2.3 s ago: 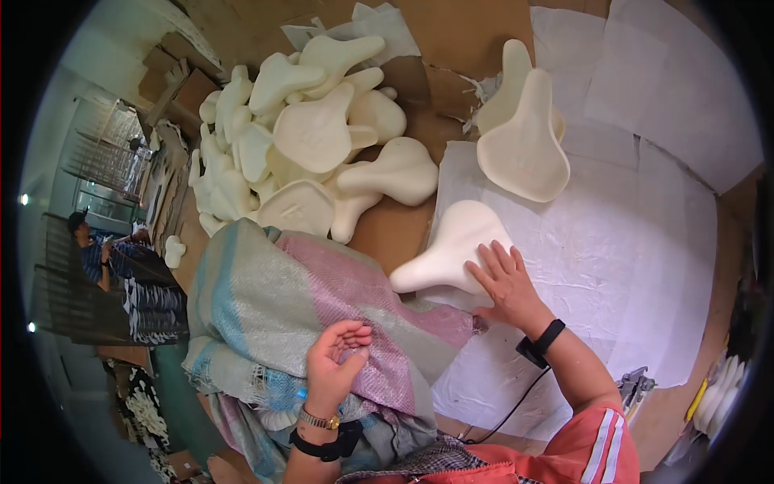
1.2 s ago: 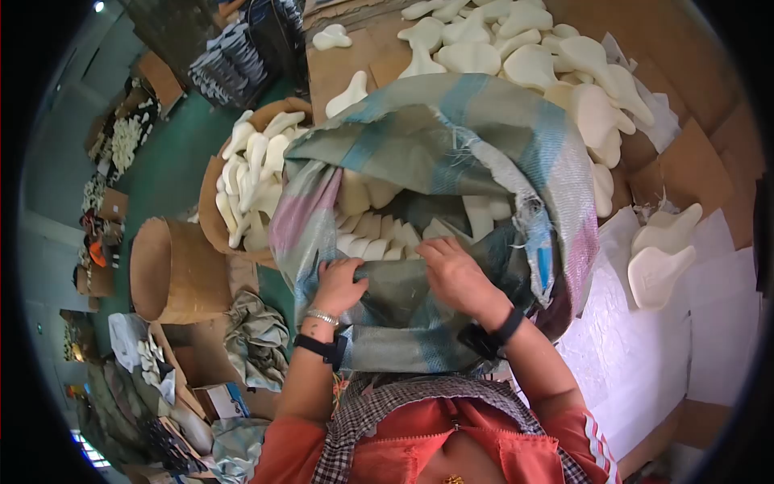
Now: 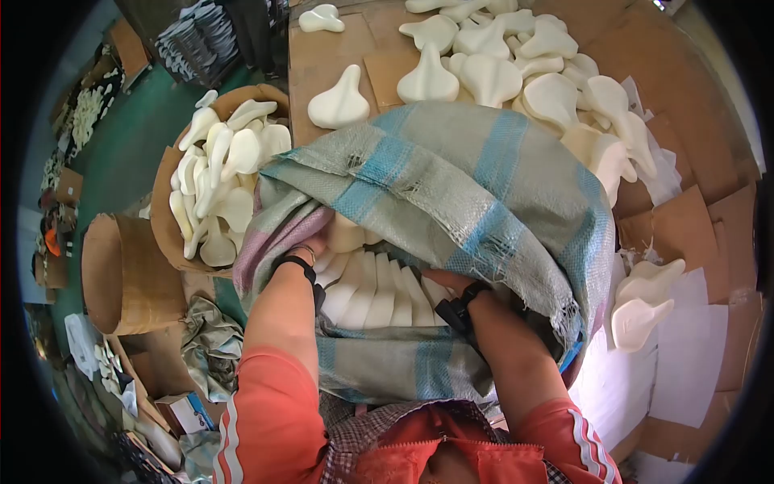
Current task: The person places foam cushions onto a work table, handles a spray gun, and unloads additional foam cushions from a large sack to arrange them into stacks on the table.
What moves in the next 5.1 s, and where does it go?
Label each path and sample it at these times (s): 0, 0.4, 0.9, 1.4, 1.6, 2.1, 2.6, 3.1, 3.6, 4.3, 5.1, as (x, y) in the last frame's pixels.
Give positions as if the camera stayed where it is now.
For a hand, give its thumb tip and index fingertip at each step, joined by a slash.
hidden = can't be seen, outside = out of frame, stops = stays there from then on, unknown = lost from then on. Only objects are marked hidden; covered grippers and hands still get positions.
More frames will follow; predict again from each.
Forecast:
striped woven sack: (441, 236) (433, 233) (429, 241) (434, 275) stops
foam saddle cushion: (348, 232) (348, 232) (348, 232) (348, 232) (348, 232) (339, 262) (689, 329) (617, 307) (602, 276) (622, 308) (628, 344)
stack of foam saddle cushions: (405, 296) (406, 299) (397, 322) (434, 377) (427, 384) hidden hidden hidden hidden hidden (418, 354)
stack of foam saddle cushions: (348, 288) (349, 292) (342, 313) (367, 364) (366, 384) (351, 345) (343, 319) (329, 327) (325, 331) (329, 327) (358, 351)
left hand: (330, 235)/(318, 225) (329, 240)/(316, 226) (341, 263)/(317, 235) (363, 322)/(369, 283) (345, 349)/(351, 322) (388, 377)/(386, 364) (325, 309)/(296, 286) (317, 303)/(294, 275) (316, 305)/(296, 280) (319, 313)/(311, 294) (362, 358)/(320, 310)
right hand: (420, 266)/(424, 259) (408, 263)/(419, 252) (392, 304)/(399, 289) (485, 392)/(478, 369) (465, 394)/(471, 358) (361, 305)/(386, 236) (672, 360)/(687, 365) (609, 341)/(625, 330) (612, 286)/(627, 281) (614, 336)/(621, 334) (640, 366)/(645, 354)

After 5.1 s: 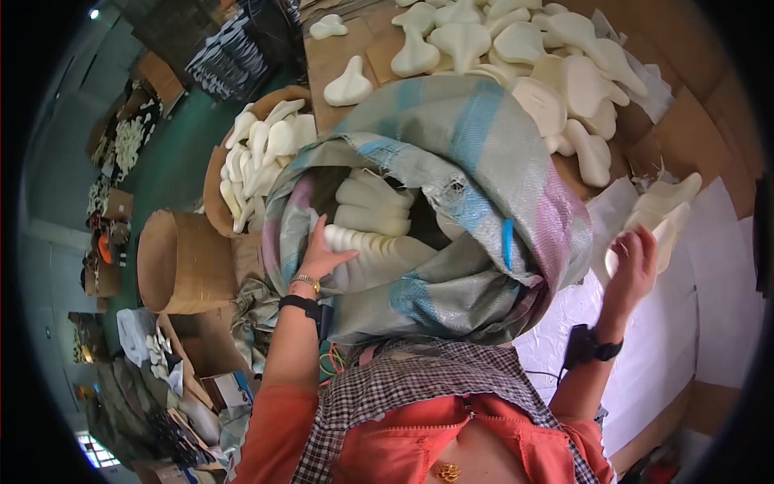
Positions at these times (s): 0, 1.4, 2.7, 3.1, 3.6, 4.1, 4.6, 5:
stack of foam saddle cushions: (405, 254) (432, 252) (405, 250) (378, 305) (388, 288) (565, 135) (707, 293) (689, 277)
stack of foam saddle cushions: (353, 252) (295, 239) (312, 221) (303, 222) (313, 201) (316, 210) (310, 204) (304, 209)
left hand: (352, 251)/(321, 213) (251, 275)/(237, 246) (308, 252)/(287, 229) (277, 229)/(258, 209) (317, 244)/(283, 203) (294, 242)/(247, 218) (280, 229)/(261, 219) (303, 227)/(294, 224)
right hand: (633, 235)/(636, 222) (478, 293)/(485, 249) (372, 317)/(339, 289) (381, 396)/(334, 392) (393, 389)/(344, 378) (717, 201)/(725, 173) (739, 292)/(750, 296) (713, 275)/(728, 286)

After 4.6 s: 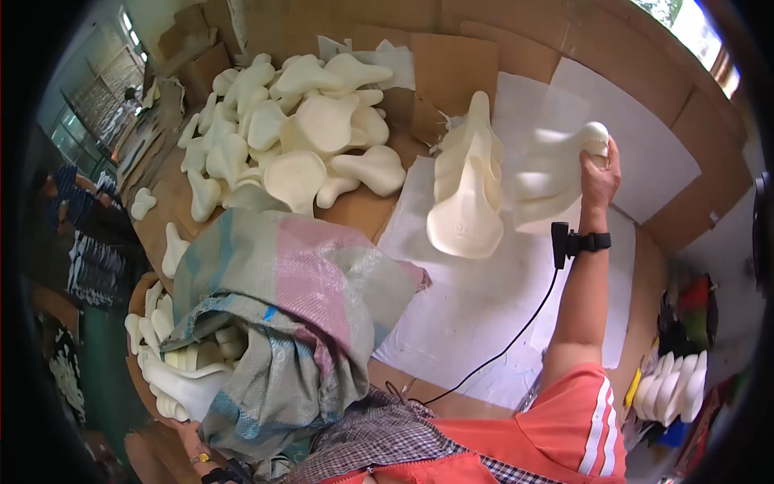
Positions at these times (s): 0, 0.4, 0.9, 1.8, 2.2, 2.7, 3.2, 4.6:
stack of foam saddle cushions: (556, 179) (539, 177) stops
stack of foam saddle cushions: (187, 378) (185, 384) (190, 382) (94, 372) (449, 376) (557, 250) (554, 252) (556, 236)
foam saddle cushion: hidden hidden hidden hidden (405, 263) (510, 233) (441, 223) (441, 223)
left hand: (179, 406)/(170, 405) (191, 397)/(191, 396) (195, 399)/(177, 393) (87, 417)/(69, 382) (396, 190)/(403, 130) (461, 231)/(459, 206) (321, 276)/(325, 253) (174, 353)/(174, 344)
right hand: (588, 144)/(607, 129) (557, 154)/(582, 145) (227, 367)/(202, 335) (118, 417)/(102, 401) (450, 300)/(460, 263) (566, 252)/(569, 245) (507, 243)/(510, 226) (505, 217)/(517, 208)

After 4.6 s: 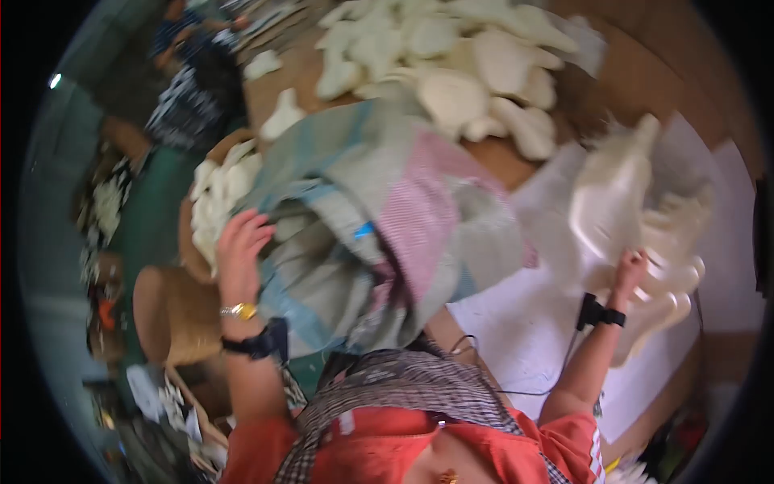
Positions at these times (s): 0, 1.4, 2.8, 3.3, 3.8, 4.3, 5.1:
stack of foam saddle cushions: (659, 296) (641, 312) stops
stack of foam saddle cushions: hidden (270, 251) (582, 273) (580, 249) stops
left hand: (251, 220)/(254, 209) (258, 264)/(251, 256) (465, 203)/(490, 67) (257, 209)/(257, 186) (294, 254)/(296, 238) (267, 272)/(267, 263) (252, 279)/(247, 276)
right hand: (627, 247)/(638, 246) (263, 241)/(267, 239) (598, 233)/(654, 195) (608, 219)/(640, 217) (600, 233)/(630, 232) (507, 175)/(512, 149) (287, 309)/(286, 302)

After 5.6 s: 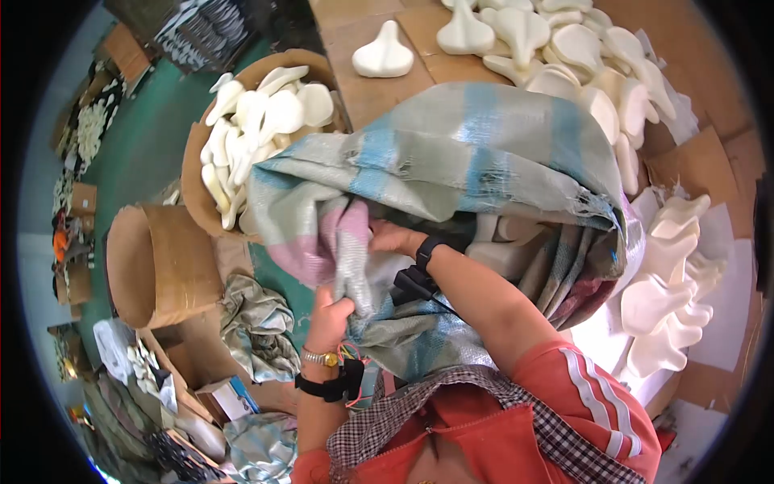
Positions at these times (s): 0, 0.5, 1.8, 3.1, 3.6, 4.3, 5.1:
striped woven sack: (441, 224) (496, 217) (533, 239) (484, 217) (478, 212) stops
stack of foam saddle cushions: (404, 247) (496, 254) (614, 333) stops
stack of foam saddle cushions: hidden hidden hidden (539, 208) (524, 210) (514, 216) (504, 197)
foam saddle cushion: hidden hidden hidden (482, 219) (482, 219) (475, 223) (454, 215)
left hand: (351, 304)/(361, 294) (301, 225)/(314, 217) (507, 283)/(511, 260) (364, 256)/(368, 260) (476, 272)/(462, 252) (476, 284)/(457, 256) (447, 290)/(425, 271)
right hand: (355, 253)/(352, 216) (553, 296)/(587, 249) (652, 332)/(666, 319) (585, 166)/(594, 132) (558, 206)/(547, 188) (545, 227)/(529, 222) (533, 209)/(513, 194)

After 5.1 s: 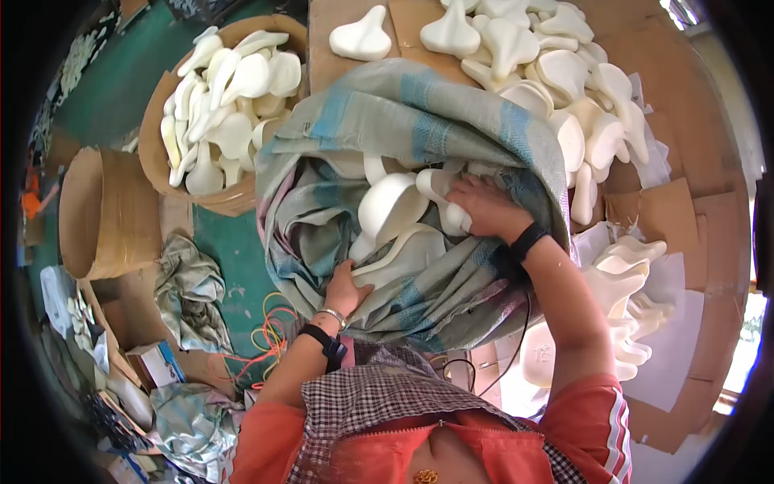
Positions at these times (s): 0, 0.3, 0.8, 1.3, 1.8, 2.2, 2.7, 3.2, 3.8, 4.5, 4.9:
striped woven sack: (411, 206) (411, 206) (411, 206) (411, 206) (411, 206) (411, 206) (411, 206) (411, 206) (427, 205) (458, 225) (458, 225)
stack of foam saddle cushions: (445, 200) (421, 197) (421, 209) (612, 230) (705, 391) (662, 426) (632, 376) stops
foam saddle cushion: (389, 208) (373, 207) (381, 198) (316, 94) (496, 129) (535, 196) (524, 198) (570, 253) (602, 217) (570, 412) (564, 409)
foam saddle cushion: (405, 254) (405, 254) (405, 254) (405, 254) (405, 254) (405, 254) (405, 254) (405, 254) (405, 254) (366, 234) (374, 265)
left hand: (371, 283)/(351, 260) (361, 280)/(360, 263) (358, 272)/(355, 260) (335, 208)/(327, 192) (413, 190)/(420, 174) (466, 246)/(481, 238) (470, 278)/(499, 227) (520, 310)/(525, 302) (383, 266)/(376, 253) (341, 260)/(344, 244) (364, 287)/(359, 280)
right hand: (472, 217)/(454, 198) (444, 216)/(426, 196) (442, 218)/(428, 196) (651, 258)/(648, 212) (705, 407)/(710, 396) (671, 425)/(676, 425) (643, 371)/(647, 373) (623, 414)/(638, 406) (607, 256)/(622, 240) (562, 416)/(567, 408) (563, 413)/(569, 406)

